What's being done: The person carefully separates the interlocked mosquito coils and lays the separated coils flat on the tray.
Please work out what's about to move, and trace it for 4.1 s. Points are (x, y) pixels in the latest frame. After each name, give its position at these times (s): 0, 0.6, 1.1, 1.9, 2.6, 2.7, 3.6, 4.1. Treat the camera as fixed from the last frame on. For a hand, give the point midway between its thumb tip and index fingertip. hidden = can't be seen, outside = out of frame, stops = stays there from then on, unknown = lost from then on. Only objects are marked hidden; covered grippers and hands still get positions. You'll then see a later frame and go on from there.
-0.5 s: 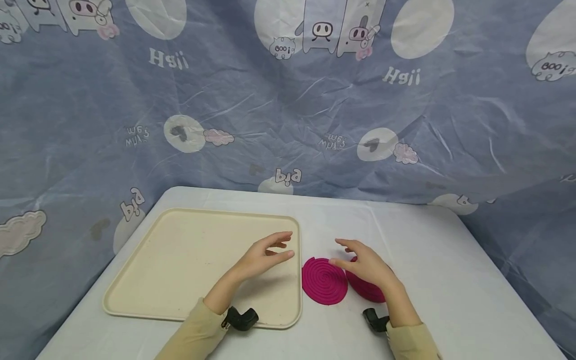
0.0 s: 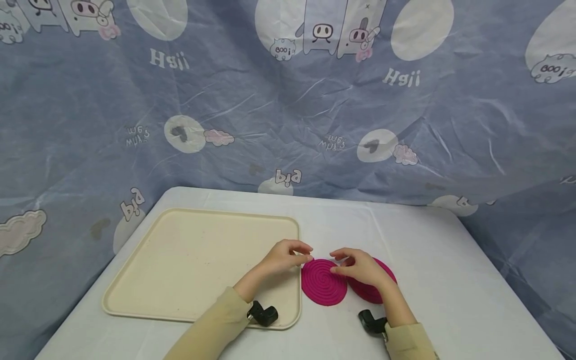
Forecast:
pink spiral mosquito coil: (324, 282) (324, 282) (325, 286) (325, 291) (326, 291) (326, 291) (313, 260) (297, 247)
pink spiral mosquito coil: (325, 283) (325, 283) (326, 287) (326, 292) (327, 292) (327, 292) (314, 261) (298, 247)
left hand: (318, 255) (324, 264) (321, 271) (321, 272) (322, 270) (323, 268) (307, 233) (286, 225)
right hand: (338, 264) (341, 268) (341, 270) (340, 275) (341, 272) (342, 271) (332, 238) (314, 247)

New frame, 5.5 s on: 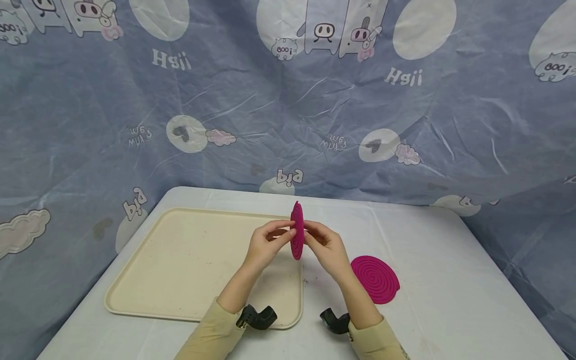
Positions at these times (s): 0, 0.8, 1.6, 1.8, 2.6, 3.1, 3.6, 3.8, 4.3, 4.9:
pink spiral mosquito coil: (297, 231) (300, 229) (300, 234) (300, 234) (303, 234) (301, 235) (303, 239) (304, 240) stops
pink spiral mosquito coil: (298, 231) (301, 229) (301, 234) (301, 234) (304, 234) (302, 235) (304, 239) (305, 240) stops

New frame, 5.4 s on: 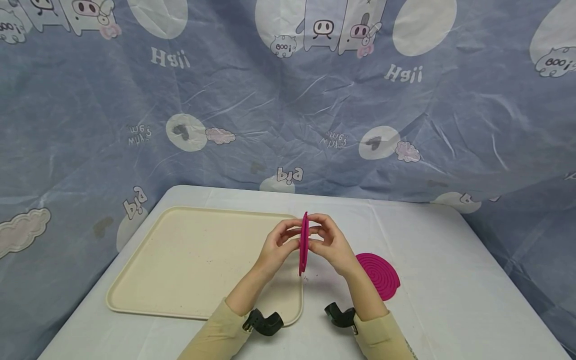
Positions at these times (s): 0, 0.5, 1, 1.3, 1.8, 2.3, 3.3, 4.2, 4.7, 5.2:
pink spiral mosquito coil: (303, 243) (304, 242) (306, 241) (306, 241) (302, 241) (299, 239) (285, 257) (290, 244) (294, 239) (287, 257)
pink spiral mosquito coil: (305, 243) (306, 242) (307, 241) (308, 241) (307, 239) (311, 237) (313, 254) (312, 245) (312, 240) (318, 257)
left hand: (308, 231) (309, 237) (310, 238) (310, 239) (308, 238) (302, 233) (288, 241) (292, 227) (291, 222) (293, 238)
right hand: (313, 232) (314, 236) (314, 235) (314, 236) (312, 234) (316, 231) (323, 244) (322, 232) (323, 226) (324, 242)

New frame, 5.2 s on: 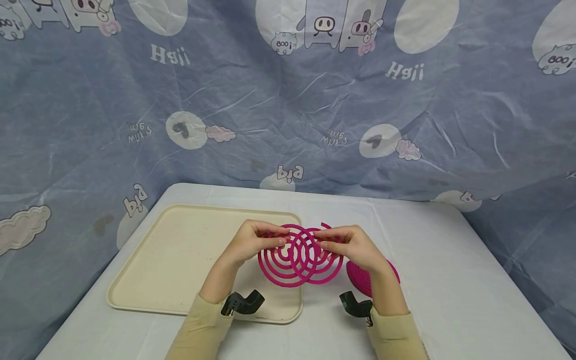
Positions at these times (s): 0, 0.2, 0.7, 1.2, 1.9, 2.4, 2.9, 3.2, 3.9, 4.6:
pink spiral mosquito coil: (287, 255) (283, 261) (281, 244) (284, 239) (285, 251) (283, 251) (285, 220) (289, 228) (287, 232) (291, 226)
pink spiral mosquito coil: (318, 255) (320, 261) (321, 246) (317, 240) (321, 251) (321, 252) (319, 221) (321, 230) (323, 236) (320, 230)
left hand: (293, 236) (292, 241) (285, 227) (285, 221) (289, 239) (288, 237) (281, 211) (288, 222) (289, 223) (293, 217)
right hand: (325, 240) (326, 246) (330, 233) (328, 227) (331, 242) (328, 240) (334, 214) (334, 224) (331, 230) (331, 221)

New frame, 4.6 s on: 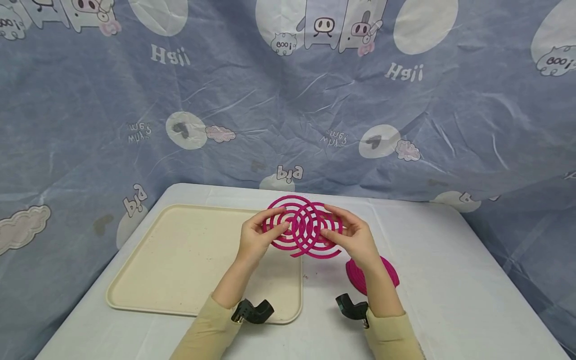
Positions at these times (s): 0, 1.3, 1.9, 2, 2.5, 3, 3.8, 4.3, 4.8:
pink spiral mosquito coil: (291, 226) (284, 218) (287, 241) (285, 238) (284, 219) (285, 230) (281, 220) (282, 221) (286, 233)
pink spiral mosquito coil: (320, 230) (320, 222) (324, 244) (324, 241) (322, 220) (322, 237) (322, 224) (326, 225) (325, 232)
left hand: (292, 217) (284, 210) (293, 235) (292, 230) (285, 211) (289, 220) (285, 212) (278, 206) (286, 217)
right hand: (330, 221) (332, 213) (332, 235) (332, 230) (335, 212) (331, 232) (330, 219) (335, 213) (333, 219)

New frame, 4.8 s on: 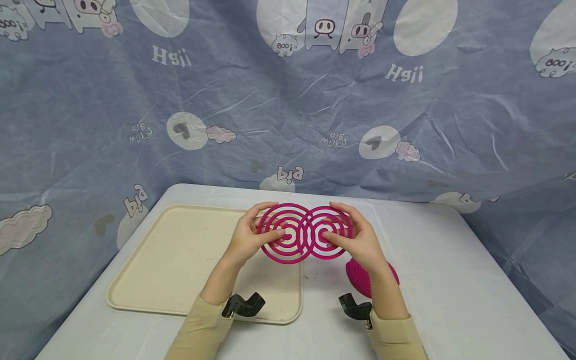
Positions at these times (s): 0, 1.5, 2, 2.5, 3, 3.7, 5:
pink spiral mosquito coil: (286, 233) (284, 226) (278, 216) (269, 209) (256, 209) (240, 214) (237, 228)
pink spiral mosquito coil: (326, 232) (325, 236) (326, 225) (323, 223) (315, 223) (298, 223) (283, 230)
left hand: (287, 217) (280, 212) (270, 205) (259, 200) (246, 199) (231, 204) (230, 221)
right hand: (334, 219) (342, 218) (348, 211) (346, 210) (339, 212) (324, 218) (301, 232)

